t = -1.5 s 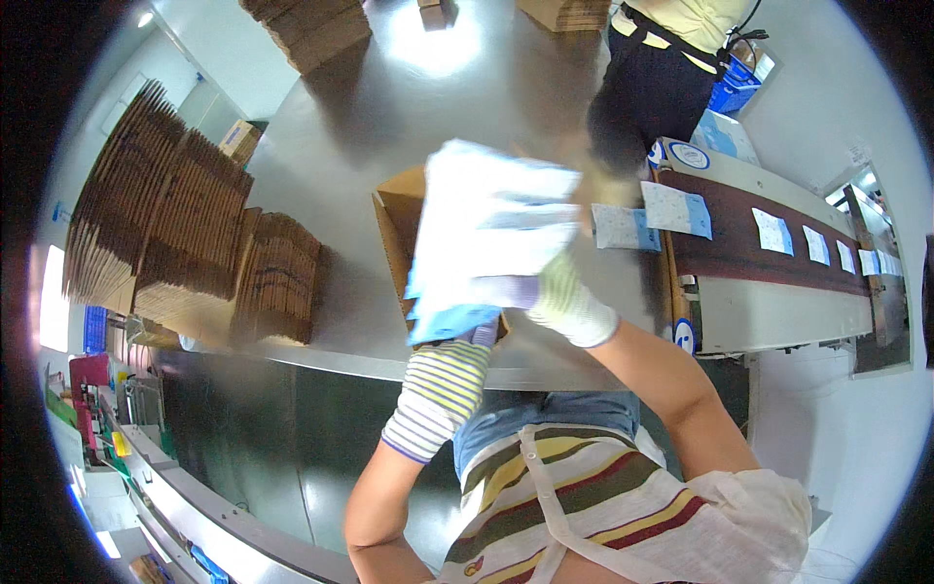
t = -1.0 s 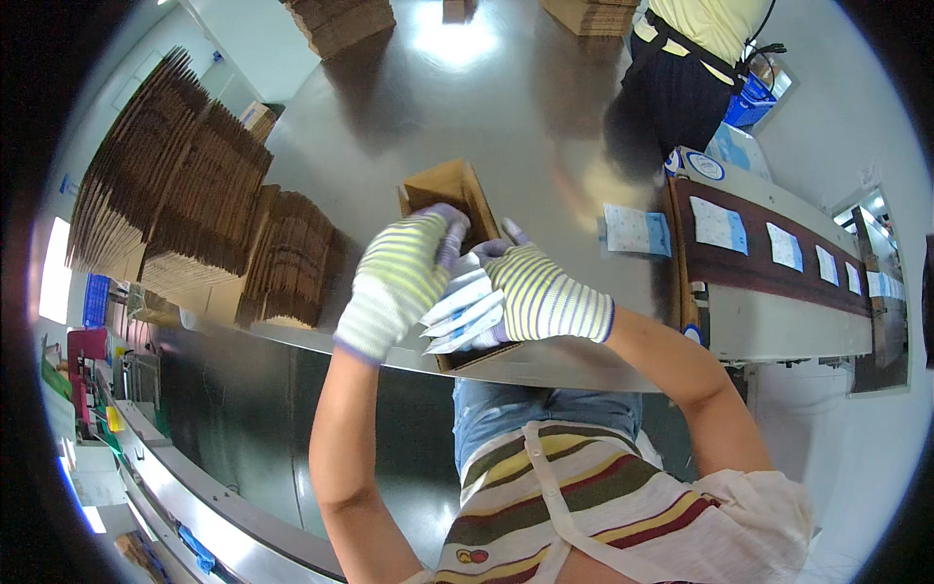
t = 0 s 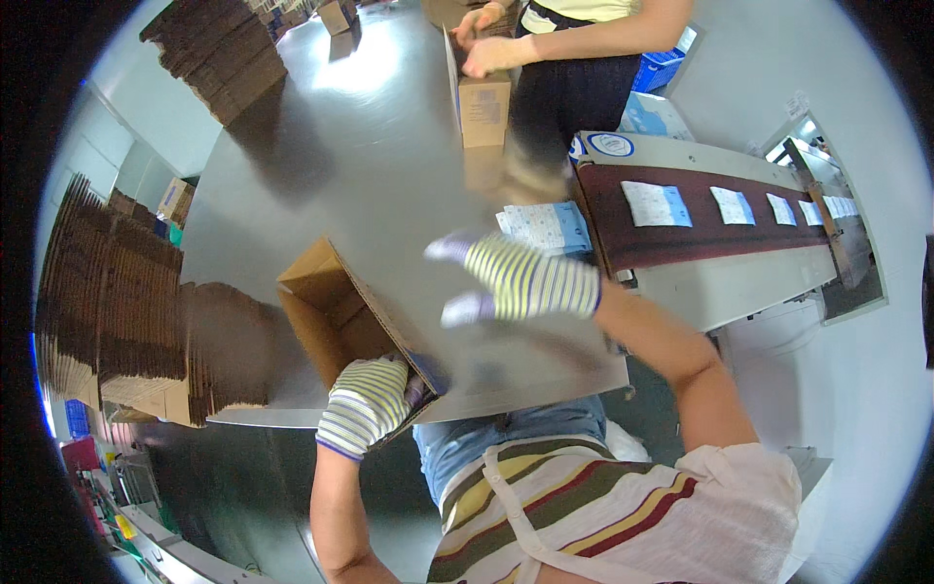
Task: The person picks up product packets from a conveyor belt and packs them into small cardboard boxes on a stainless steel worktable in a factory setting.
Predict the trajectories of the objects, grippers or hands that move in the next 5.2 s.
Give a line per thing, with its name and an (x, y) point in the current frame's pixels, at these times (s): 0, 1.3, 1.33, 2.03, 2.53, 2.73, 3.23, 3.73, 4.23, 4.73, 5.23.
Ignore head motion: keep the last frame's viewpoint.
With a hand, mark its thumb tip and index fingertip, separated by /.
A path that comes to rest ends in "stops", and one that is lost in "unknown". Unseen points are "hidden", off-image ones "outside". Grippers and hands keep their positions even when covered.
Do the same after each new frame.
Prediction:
brown cardboard box with blue print: (359, 339) (355, 334) (355, 336) (362, 331) (348, 350) (360, 342) (363, 349) (356, 354) (353, 376) (321, 372) (308, 379)
bunch of white and blue packets: (546, 228) (318, 332) (316, 336) (375, 338) (374, 364) (390, 370) (394, 384) (394, 384) (394, 384) (394, 384) (382, 361)
bunch of white and blue packets: hidden (549, 232) (549, 232) (549, 232) (549, 232) (549, 232) (549, 232) (524, 307) (289, 314) (307, 334) (354, 327)
left hand: (423, 378)/(402, 375) (427, 375)/(410, 367) (427, 377)/(410, 369) (374, 297)/(370, 297) (370, 383)/(359, 339) (397, 372)/(376, 340) (403, 376)/(381, 338) (410, 373)/(384, 336) (413, 374)/(379, 345) (403, 375)/(379, 351) (296, 355)/(282, 338)
right hand: (465, 313)/(452, 243) (340, 340)/(319, 314) (339, 332)/(319, 310) (413, 464)/(371, 407) (405, 456)/(390, 431) (427, 394)/(421, 367) (571, 200)/(554, 177) (540, 322)/(530, 278) (316, 321)/(307, 267) (326, 328)/(301, 230) (413, 444)/(414, 425)

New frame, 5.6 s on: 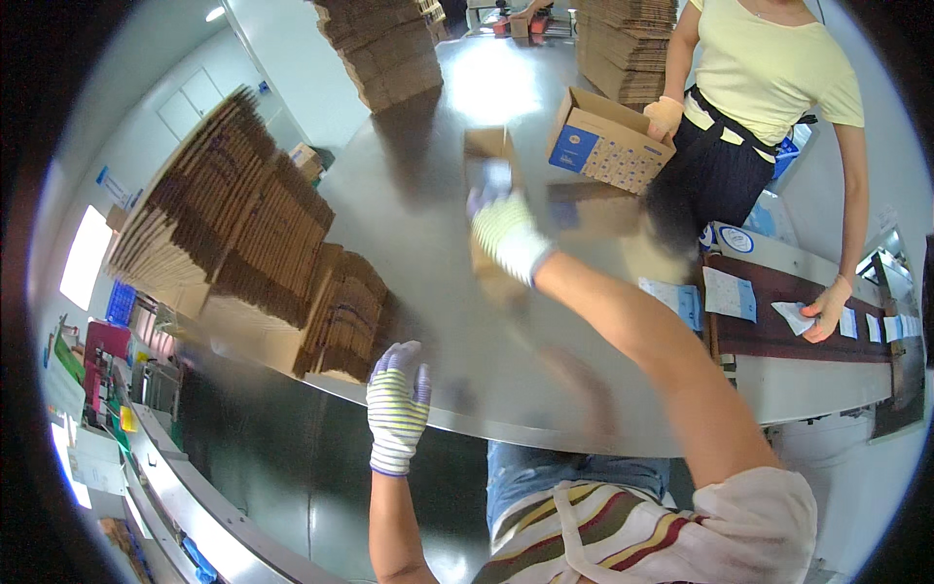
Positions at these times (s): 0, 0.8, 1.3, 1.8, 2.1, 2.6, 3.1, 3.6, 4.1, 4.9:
brown cardboard box with blue print: (492, 172) (495, 38) (495, 38) (495, 38) (495, 38) (495, 38) hidden hidden hidden hidden
brown cardboard box with blue print: hidden (161, 187) (204, 151) (542, 308) (524, 375) (509, 371) (510, 376) (507, 330) (513, 392) (518, 366)
left hand: (423, 372)/(418, 351) (179, 169)/(156, 180) (225, 236)/(213, 174) (418, 387)/(416, 370) (424, 369)/(416, 368) (450, 395)/(457, 385) (529, 417)/(522, 366) (511, 409)/(485, 375) (419, 472)/(409, 448) (494, 469)/(487, 457)
right hand: (486, 230)/(483, 195) (499, 380)/(495, 346) (510, 373)/(510, 341) (674, 251)/(654, 237) (604, 288)/(611, 270) (546, 343)/(550, 299) (556, 337)/(550, 326) (547, 359)/(577, 288) (507, 427)/(504, 409) outside/(591, 568)

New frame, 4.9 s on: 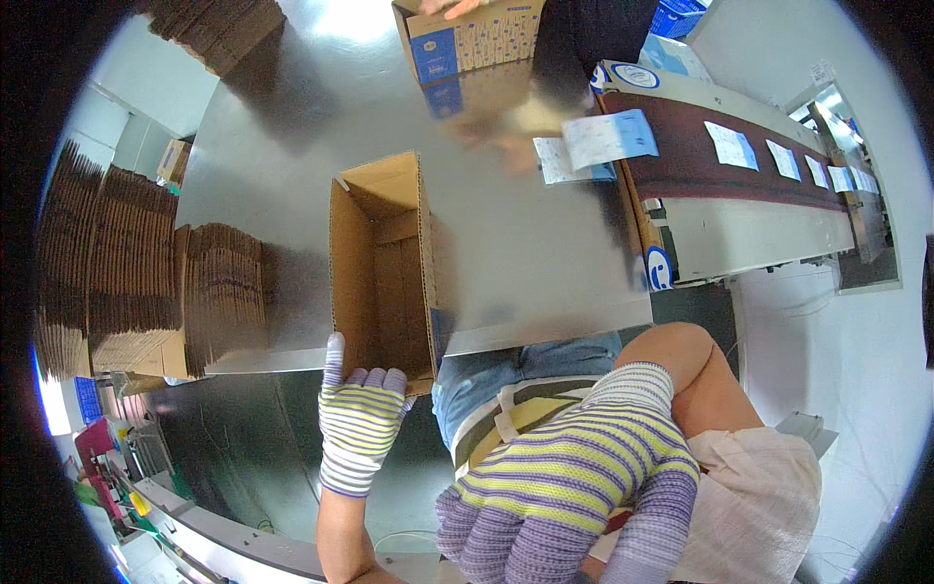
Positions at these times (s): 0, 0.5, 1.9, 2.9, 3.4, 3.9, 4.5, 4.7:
left hand: (406, 395)/(392, 384) (410, 395)/(395, 381) (418, 386)/(402, 377) (423, 379)/(410, 376) (418, 375)/(413, 377) (431, 369)/(419, 355) (429, 360)/(429, 334) (430, 360)/(431, 333)
right hand: (510, 578)/(479, 557) (509, 574)/(478, 563) (591, 581)/outside unknown

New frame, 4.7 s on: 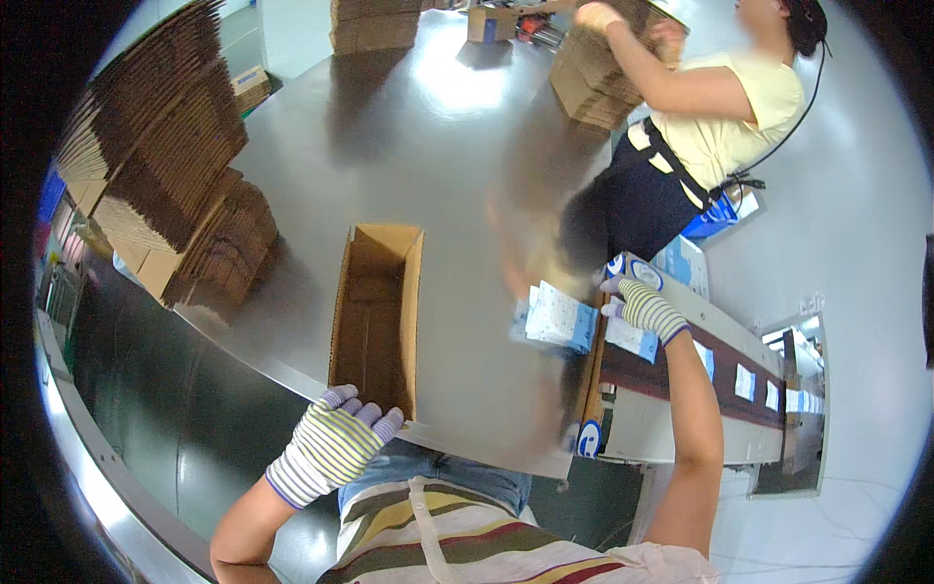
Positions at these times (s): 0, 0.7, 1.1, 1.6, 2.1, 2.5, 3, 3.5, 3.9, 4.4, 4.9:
brown cardboard box with blue print: (376, 321) (369, 321) (361, 312) (363, 318) (327, 341) (327, 341) (348, 326) (362, 327) stops
bunch of white and blue packets: (560, 318) (504, 379) (372, 330) (374, 343) (357, 384) (349, 401) (374, 401) hidden hidden hidden (372, 414)
bunch of white and blue packets: hidden hidden (554, 328) (554, 328) (554, 328) (554, 328) (555, 321) (546, 342) (479, 309) (351, 289) (372, 319)
left hand: (379, 435)/(390, 414) (394, 441)/(407, 407) (398, 415)/(405, 393) (375, 428)/(384, 406) (366, 330)/(364, 323) (372, 379)/(356, 367) (379, 396)/(358, 382) (384, 395)/(366, 381) (393, 389)/(371, 382) (397, 386)/(387, 378) (397, 246)/(379, 262)
right hand: (611, 309)/(607, 289) (507, 400)/(521, 357) (366, 347)/(372, 318) (376, 376)/(366, 330) (374, 439)/(373, 333) (368, 438)/(379, 334) (547, 318)/(549, 291) (543, 343)/(549, 318) (470, 343)/(477, 293) (364, 319)/(385, 257) (368, 363)/(389, 259)

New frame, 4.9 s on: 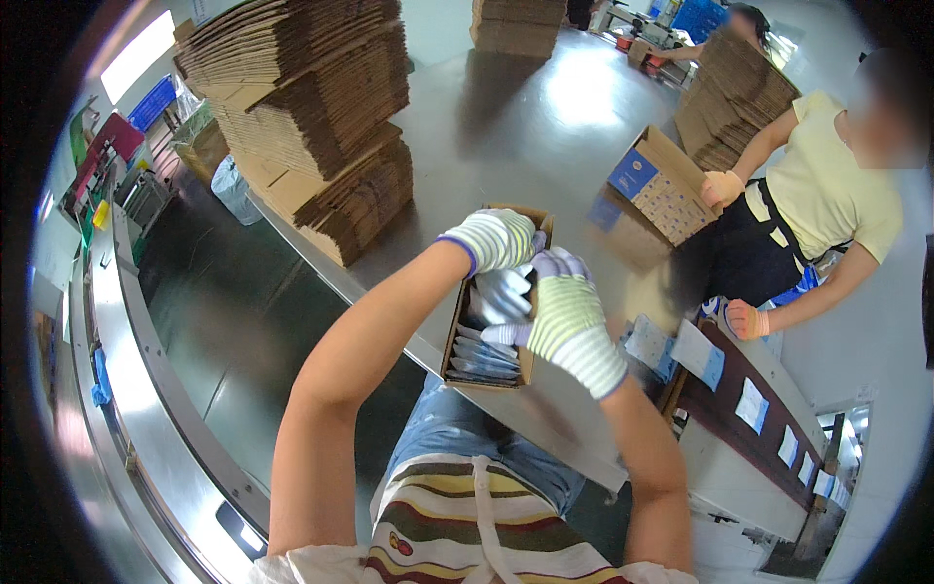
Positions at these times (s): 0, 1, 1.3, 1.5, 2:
bunch of white and blue packets: (504, 293) (490, 361) stops
bunch of white and blue packets: (652, 347) (652, 347) (652, 347) (650, 349) (598, 389)
left hand: (539, 238)/(515, 248) (515, 335)/(504, 314) (511, 336)/(498, 312) stops
right hand: (496, 328)/(538, 245) (675, 332)/(677, 313) (671, 331)/(670, 311) (647, 350)/(651, 328) (616, 378)/(592, 362)

